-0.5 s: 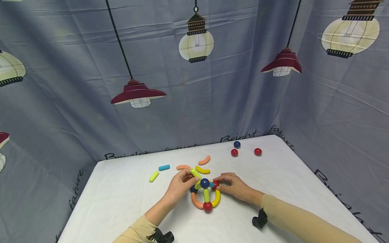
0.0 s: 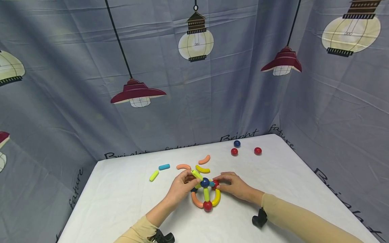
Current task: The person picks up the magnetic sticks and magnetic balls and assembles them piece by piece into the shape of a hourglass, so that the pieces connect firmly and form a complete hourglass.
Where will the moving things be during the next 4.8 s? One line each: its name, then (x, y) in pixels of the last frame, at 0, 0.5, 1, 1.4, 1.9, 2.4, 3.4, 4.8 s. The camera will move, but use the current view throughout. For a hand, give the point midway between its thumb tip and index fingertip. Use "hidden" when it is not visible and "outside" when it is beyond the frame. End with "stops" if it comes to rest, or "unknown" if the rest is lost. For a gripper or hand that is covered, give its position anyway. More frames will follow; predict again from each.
lime green straight magnetic stick: (197, 175) (197, 176) (197, 172) (196, 169) (201, 169) (205, 173) (209, 174) (209, 174)
lime green straight magnetic stick: (154, 175) (154, 175) (154, 175) (154, 175) (154, 175) (154, 175) (154, 175) (183, 172)
left hand: (203, 179) (207, 192) (202, 191) (194, 193) (191, 192) (193, 185) (156, 174) (188, 174)

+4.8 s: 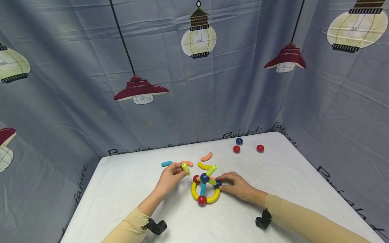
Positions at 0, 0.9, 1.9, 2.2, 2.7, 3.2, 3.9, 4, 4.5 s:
lime green straight magnetic stick: (186, 169) (198, 170) stops
red magnetic ball: (260, 148) (260, 148) (260, 148) (260, 148) (260, 148) (260, 149) (261, 148) (261, 147) (231, 141)
left hand: (190, 170) (202, 172) (206, 179) (204, 181) (200, 181) (200, 181) (201, 173) stops
right hand: (221, 184) (221, 184) (221, 183) (223, 182) (252, 161) (270, 146) (268, 148) (267, 146) (235, 141)

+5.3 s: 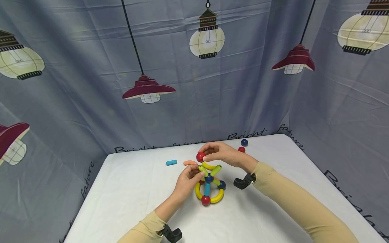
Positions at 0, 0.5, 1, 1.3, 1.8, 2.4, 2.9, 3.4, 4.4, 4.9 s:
red magnetic ball: (242, 150) (242, 150) (242, 150) (242, 150) (242, 150) (242, 150) (241, 150) (241, 151) (228, 159) (224, 163)
left hand: (206, 171) (206, 171) (207, 171) (207, 171) (217, 173) stops
right hand: (205, 157) (201, 161) (201, 162) (201, 161) (221, 145) (251, 144) (247, 148) (246, 150) (231, 158) (227, 161)

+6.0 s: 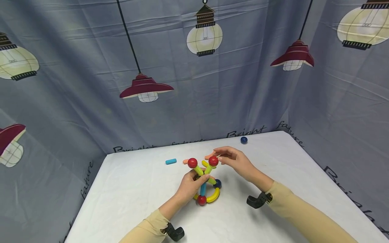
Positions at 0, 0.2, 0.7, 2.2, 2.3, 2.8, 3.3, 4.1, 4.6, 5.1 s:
yellow curved magnetic stick: (206, 164) (206, 164) (206, 165) (241, 170) (242, 171) (244, 169) (242, 170) (241, 166) (235, 153) (224, 150)
right hand: (220, 155) (220, 152) (212, 164) (245, 169) (245, 170) (249, 171) (248, 170) (245, 167) (238, 153) (228, 148)

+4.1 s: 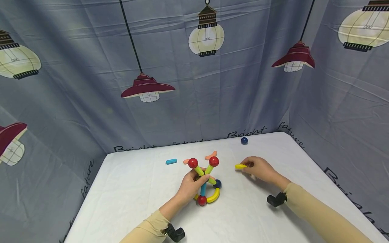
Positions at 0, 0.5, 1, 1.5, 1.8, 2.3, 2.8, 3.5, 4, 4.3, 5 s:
yellow curved magnetic stick: (241, 167) (235, 153) (225, 150) (220, 150) (220, 149) (215, 148) (209, 149) (203, 155) stops
right hand: (246, 167) (239, 153) (229, 148) (224, 148) (223, 148) (218, 148) (212, 147) (205, 152) stops

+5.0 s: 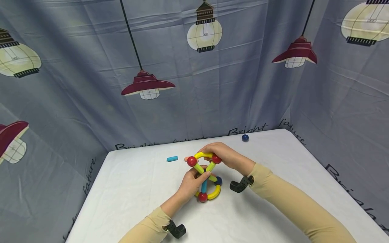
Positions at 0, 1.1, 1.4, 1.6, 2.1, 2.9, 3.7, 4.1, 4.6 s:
lime green straight magnetic stick: (199, 169) (199, 166) (201, 165) (206, 163) (210, 162) stops
red magnetic ball: (192, 161) (193, 157) (198, 153) (206, 151) (212, 150) stops
red magnetic ball: (216, 159) (217, 163) (216, 169) (216, 173) (221, 171) stops
yellow curved magnetic stick: (204, 155) (206, 154) (210, 157) (216, 158) (221, 158) stops
light blue straight magnetic stick: (173, 159) (173, 159) (173, 159) (173, 159) (173, 159) (173, 159) (174, 163) (182, 162) (196, 164)
left hand: (212, 171) (204, 184) (204, 182) (207, 179) (206, 173) (176, 158) (178, 164) (187, 165) (201, 166)
right hand: (205, 152) (210, 153) (215, 157) (221, 161) (226, 161) stops

